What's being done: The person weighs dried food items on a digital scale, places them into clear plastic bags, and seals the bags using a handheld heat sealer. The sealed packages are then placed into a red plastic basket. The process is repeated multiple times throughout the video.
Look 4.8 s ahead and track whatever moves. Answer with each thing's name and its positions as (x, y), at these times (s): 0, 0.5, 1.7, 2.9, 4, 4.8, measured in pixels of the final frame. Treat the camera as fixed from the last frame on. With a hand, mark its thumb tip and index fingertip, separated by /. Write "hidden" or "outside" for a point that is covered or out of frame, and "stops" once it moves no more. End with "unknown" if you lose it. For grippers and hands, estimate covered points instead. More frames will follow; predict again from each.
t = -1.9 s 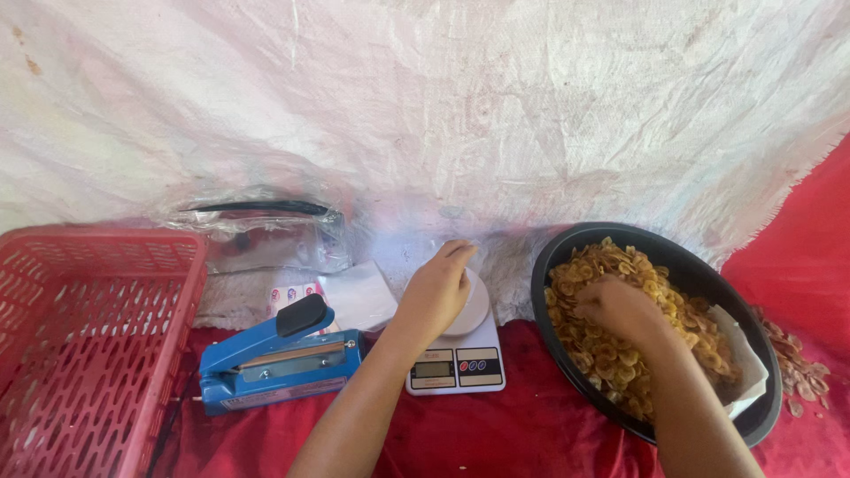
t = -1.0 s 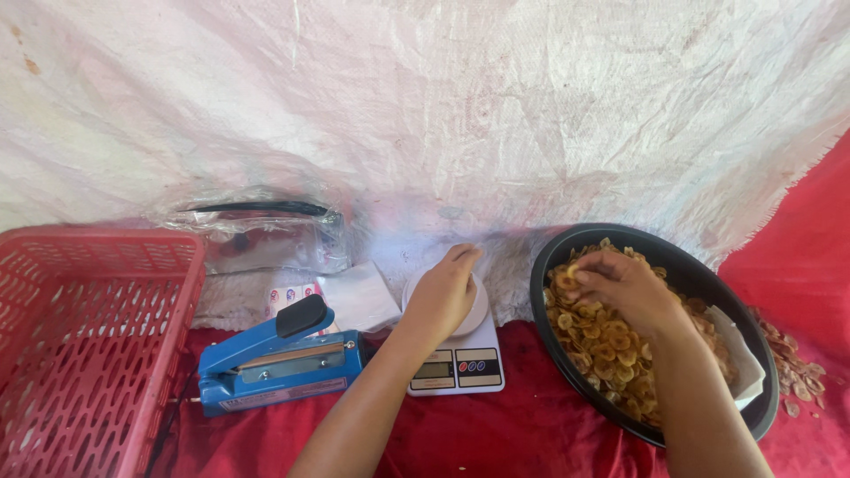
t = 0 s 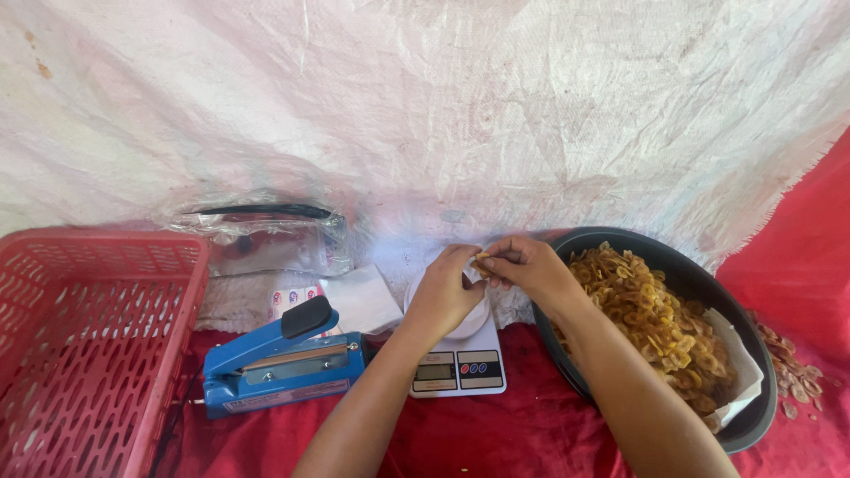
small clear plastic bag: (473, 272) (468, 271) (494, 284) (487, 281) stops
left hand: (481, 286)/(481, 252) (464, 281)/(472, 249) (488, 288)/(487, 252) stops
right hand: (489, 262)/(486, 259) (486, 263)/(480, 255) (526, 273)/(525, 261) (515, 270)/(505, 254) (506, 264)/(499, 249) (564, 268)/(562, 260)

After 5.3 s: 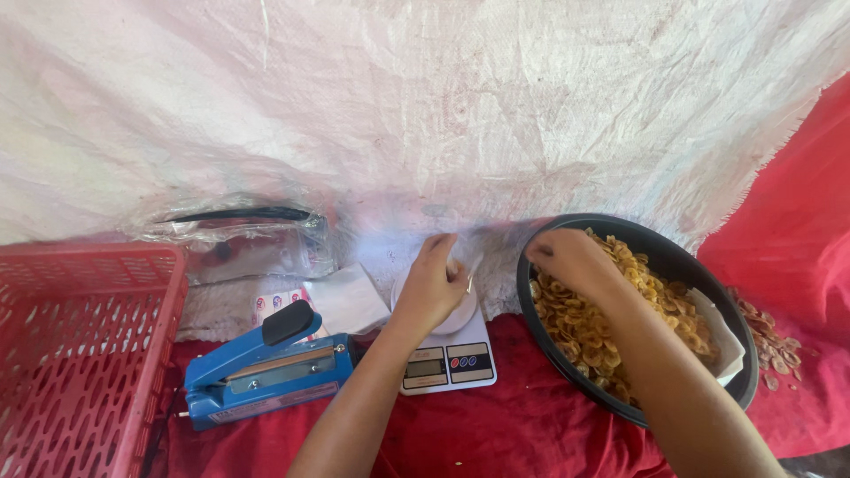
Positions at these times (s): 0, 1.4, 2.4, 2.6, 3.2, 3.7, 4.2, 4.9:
small clear plastic bag: (461, 266) (450, 259) (455, 262) (462, 272) (467, 271) (466, 266) (450, 250) (458, 261)
left hand: (460, 275)/(453, 239) (450, 262)/(447, 230) (457, 270)/(451, 234) (459, 266)/(455, 230) (466, 274)/(460, 240) (468, 275)/(463, 242) (448, 260)/(447, 227) (457, 273)/(455, 237)
right hand: (531, 259)/(531, 255) (559, 311)/(561, 296) (540, 275)/(534, 251) (567, 298)/(550, 285) (565, 290)/(555, 280) (475, 256)/(466, 230) (561, 295)/(561, 285) (478, 249)/(474, 244)

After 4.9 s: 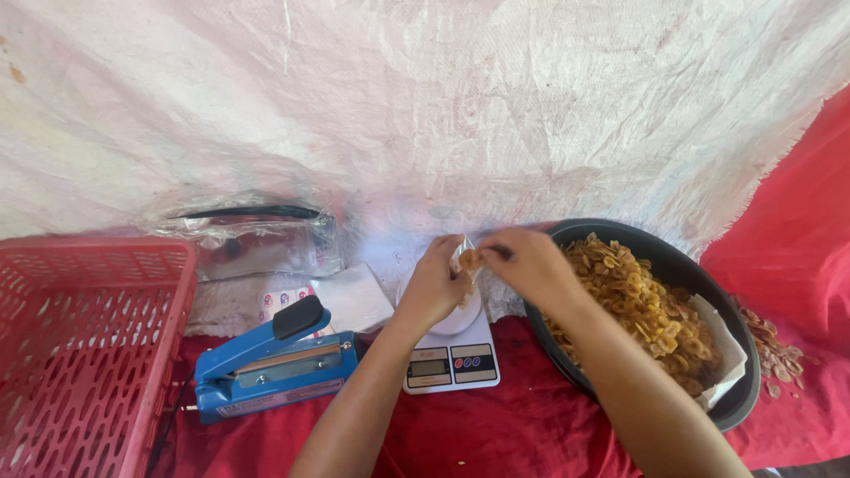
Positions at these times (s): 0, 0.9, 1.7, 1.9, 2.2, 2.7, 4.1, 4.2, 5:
small clear plastic bag: (464, 266) (450, 263) (459, 280) (451, 272) (459, 279) (457, 292) (444, 285) (444, 283) (452, 282)
left hand: (462, 278)/(461, 242) (448, 273)/(459, 240) (438, 260)/(456, 256) (442, 246)/(454, 245) (447, 257)/(458, 248) (458, 279)/(462, 261) (448, 271)/(454, 245) (448, 272)/(455, 248) (446, 283)/(461, 268)
right hand: (484, 254)/(480, 249) (477, 269)/(458, 249) (498, 259)/(485, 248) (549, 293)/(546, 282) (561, 287)/(560, 286) (508, 251)/(503, 246) (502, 349)/(499, 348) (500, 341)/(497, 336) (486, 283)/(464, 269)

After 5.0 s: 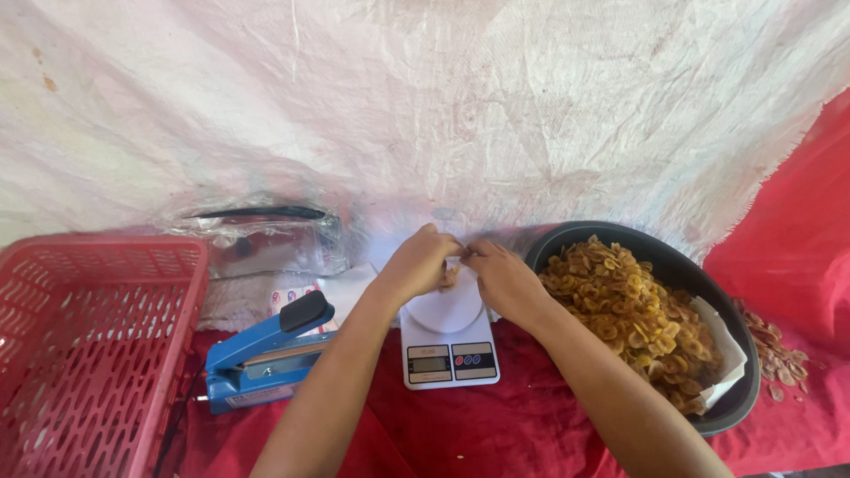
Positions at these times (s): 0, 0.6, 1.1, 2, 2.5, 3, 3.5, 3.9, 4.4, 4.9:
small clear plastic bag: (450, 272) (446, 248) (448, 246) (456, 265) (463, 253) (454, 285) (450, 285) (451, 283) (454, 287) (457, 278)
left hand: (445, 274)/(460, 259) (432, 244)/(447, 227) (431, 240)/(449, 222) (446, 267)/(461, 241) (441, 245)/(440, 243) (443, 299)/(444, 295) (427, 282)/(435, 279) (432, 306)/(444, 301) (444, 273)/(451, 259) (448, 252)/(459, 246)
right hand: (484, 274)/(463, 260) (493, 378)/(466, 356) (462, 383)/(462, 338) (478, 265)/(461, 245) (485, 251)/(478, 244) (493, 295)/(470, 288) (555, 255)/(547, 242) (541, 273)/(531, 267) (546, 293)/(547, 285) (486, 261)/(487, 251)

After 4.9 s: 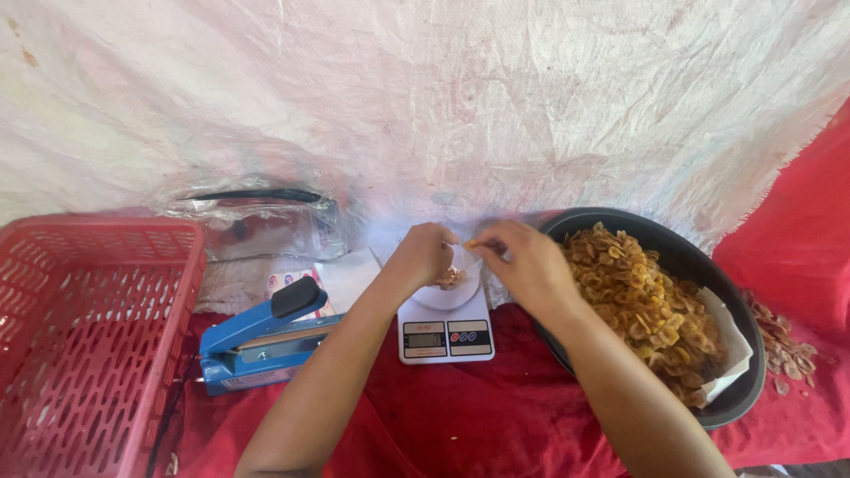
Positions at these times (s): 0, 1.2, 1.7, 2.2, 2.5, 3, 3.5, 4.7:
small clear plastic bag: (453, 270) (455, 251) (445, 272) (440, 277) (441, 275) (453, 287) (460, 285) (446, 280)
left hand: (444, 244)/(456, 237) (440, 236)/(447, 224) (443, 284)/(450, 282) (431, 271)/(438, 265) (425, 299)/(444, 288) (429, 288)/(420, 276) (445, 269)/(437, 265) (423, 262)/(416, 258)
right hand: (480, 253)/(481, 243) (466, 240)/(460, 225) (510, 254)/(508, 244) (549, 258)/(540, 249) (515, 285)/(506, 276) (479, 277)/(487, 271) (489, 265)/(488, 257) (475, 253)/(462, 245)

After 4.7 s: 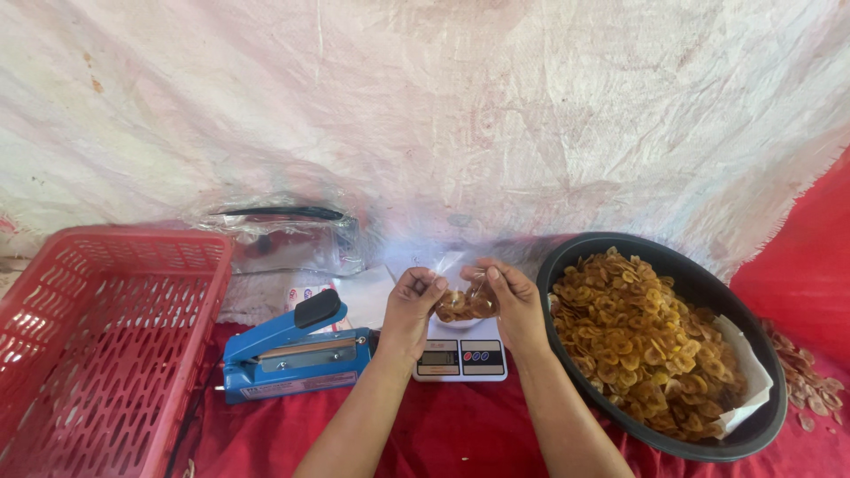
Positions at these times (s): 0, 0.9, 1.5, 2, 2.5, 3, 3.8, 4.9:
small clear plastic bag: (462, 297) (473, 291) (466, 296) (431, 299) (391, 288) (338, 304) (328, 315) (285, 355)
red plastic basket: (113, 349) (113, 349) (113, 349) (113, 349) (113, 349) (113, 349) outside (26, 380)
left hand: (440, 279)/(434, 275) (441, 289)/(443, 290) (444, 281)/(448, 275) (392, 284)/(399, 284) (299, 406)/(263, 386) (271, 416)/(199, 401) (121, 393)/(92, 362) (271, 385)/(260, 371)
right hand: (491, 271)/(478, 263) (509, 270)/(495, 265) (489, 274)/(475, 268) (443, 272)/(428, 274) (387, 260)/(376, 263) (322, 280)/(310, 285) (313, 299)/(302, 298) (314, 349)/(284, 343)

